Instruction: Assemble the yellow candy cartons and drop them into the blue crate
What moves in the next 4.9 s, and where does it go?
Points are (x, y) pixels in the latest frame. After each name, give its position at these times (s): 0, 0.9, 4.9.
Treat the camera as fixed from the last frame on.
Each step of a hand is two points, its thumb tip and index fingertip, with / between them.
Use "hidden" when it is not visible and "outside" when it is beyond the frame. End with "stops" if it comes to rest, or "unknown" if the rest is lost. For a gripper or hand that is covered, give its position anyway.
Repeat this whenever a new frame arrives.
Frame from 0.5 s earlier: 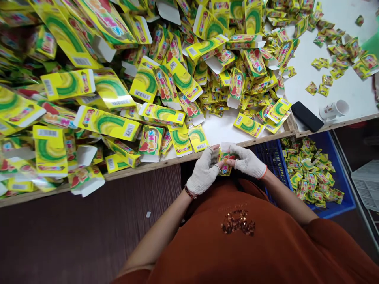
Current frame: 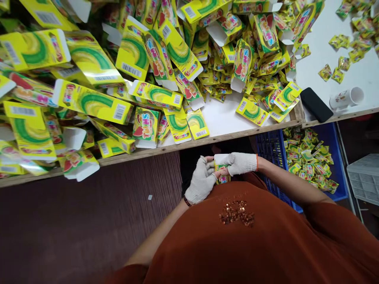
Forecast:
left hand: (224, 171)/(213, 160) (215, 164)/(217, 166) unknown
right hand: (219, 177)/(217, 174) (221, 163)/(219, 166) (231, 127)/(233, 125)

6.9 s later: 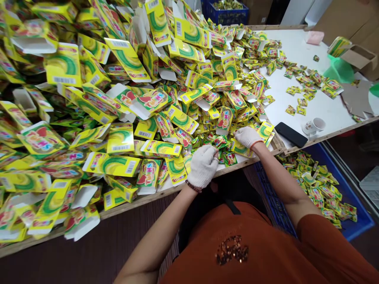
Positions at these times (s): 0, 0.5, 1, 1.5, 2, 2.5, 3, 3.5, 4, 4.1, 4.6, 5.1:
handful of green candy packets: (221, 150) (212, 149) stops
yellow candy carton: (182, 120) (182, 120) (182, 120) (182, 120) (182, 120) (182, 120) (193, 119) (191, 116) (208, 160) (211, 164) (216, 170) (217, 170)
stack of yellow candy packets: hidden (243, 148) (218, 161) (218, 166) (217, 167) (222, 158) (232, 158) (232, 156) (231, 158) (231, 157) (227, 163) (226, 160)
left hand: (216, 152)/(219, 153) (218, 147)/(211, 149) (210, 158)/(210, 156) (216, 165)/(213, 163) (215, 166)/(212, 164) (212, 156)/(213, 153) (188, 121)/(193, 117) (191, 122)/(195, 116) (214, 169)/(210, 146) (212, 170)/(209, 152) (210, 176)/(212, 163) (213, 176)/(214, 164)
right hand: (234, 132)/(237, 138) (242, 139)/(245, 142) (221, 163)/(230, 164) (218, 166)/(219, 164) (220, 166)/(222, 167) (218, 159)/(221, 155) (226, 160)/(226, 156) (227, 156)/(226, 151) (226, 153)/(224, 150) (228, 153)/(225, 149) (224, 163)/(224, 161) (223, 161)/(224, 162)

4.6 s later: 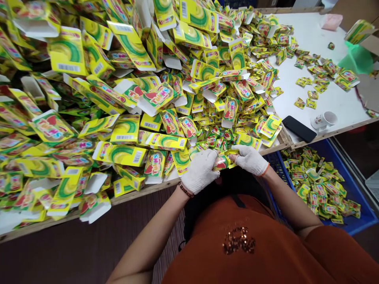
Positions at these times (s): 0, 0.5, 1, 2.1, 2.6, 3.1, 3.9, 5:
yellow candy carton: (220, 163) (221, 162) (220, 164) (224, 179) (223, 197) (222, 201) (334, 180) hidden
left hand: (215, 168)/(217, 155) (217, 168)/(218, 157) (215, 170)/(218, 154) (221, 175)/(213, 170) (221, 191)/(216, 183) (217, 191)/(218, 194) (204, 157)/(204, 155) (226, 161)/(222, 160)
right hand: (229, 156)/(229, 154) (228, 153)/(229, 155) (228, 160)/(230, 162) (227, 172)/(228, 167) (224, 188)/(223, 184) (223, 190)/(222, 194) (283, 155)/(263, 164) (228, 155)/(230, 159)

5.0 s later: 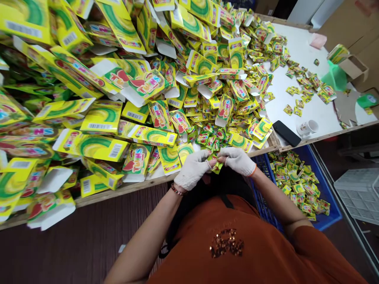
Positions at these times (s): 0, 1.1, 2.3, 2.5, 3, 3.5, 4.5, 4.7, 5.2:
yellow candy carton: (151, 136) (151, 136) (151, 136) (150, 134) (190, 152) (198, 161) (209, 168) stops
stack of yellow candy packets: (216, 164) (213, 157) (222, 155) (220, 158) (215, 156) (218, 157) (218, 161) hidden hidden
left hand: (219, 161)/(214, 159) (212, 155)/(209, 154) (194, 154)/(199, 144) (162, 144)/(167, 139) (192, 155)/(173, 141) (199, 168)/(197, 154) (207, 174)/(206, 161) (207, 173)/(204, 159) (206, 172)/(205, 157)
right hand: (221, 155)/(222, 159) (218, 156)/(218, 157) (218, 152)/(220, 147) (217, 157)/(220, 151) (212, 154)/(212, 148) (218, 152)/(219, 150) (216, 158)/(218, 163) (215, 160)/(216, 165) (217, 166)/(216, 168)

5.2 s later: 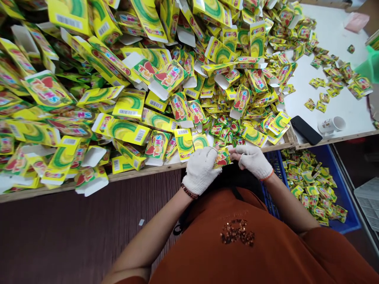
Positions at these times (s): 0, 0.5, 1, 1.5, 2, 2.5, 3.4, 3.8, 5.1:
yellow candy carton: (221, 158) (226, 162) (225, 185) (226, 188) (226, 189) (226, 192) hidden hidden hidden
stack of yellow candy packets: hidden hidden hidden hidden hidden hidden (247, 136) (252, 137) (229, 148)
left hand: (218, 162)/(218, 148) (225, 161)/(219, 149) (225, 180)/(222, 179) (227, 187)/(221, 175) (225, 190)/(223, 177) (225, 188)/(225, 187) (213, 131)/(213, 130) (221, 149)/(223, 147) (224, 146)/(218, 149)
right hand: (230, 157)/(229, 159) (233, 155)/(233, 150) (230, 174)/(233, 173) (228, 178)/(226, 180) (229, 180)/(227, 185) (228, 189)/(223, 187) (247, 125)/(247, 125) (258, 123)/(258, 124) (232, 145)/(233, 145)

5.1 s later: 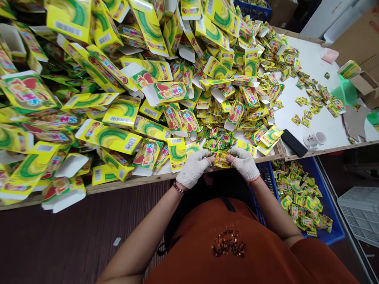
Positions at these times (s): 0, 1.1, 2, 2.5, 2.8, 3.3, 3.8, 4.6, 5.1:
yellow candy carton: (177, 153) (173, 151) (206, 166) (211, 168) (212, 166) (217, 170) (217, 185) (218, 203) (218, 205)
left hand: (218, 158)/(212, 160) (174, 151)/(180, 147) (201, 172)/(206, 161) (205, 173)/(210, 159) (208, 171)/(209, 156) (219, 173)/(217, 162) (221, 182)/(213, 170) (220, 199)/(212, 185) (218, 203)/(214, 199)
right hand: (226, 157)/(226, 156) (226, 162)/(225, 158) (224, 161)/(225, 160) (226, 164)/(227, 161) (225, 161)/(225, 157) (220, 173)/(228, 178) (224, 173)/(223, 174) (221, 191)/(220, 195) (222, 201)/(217, 204)

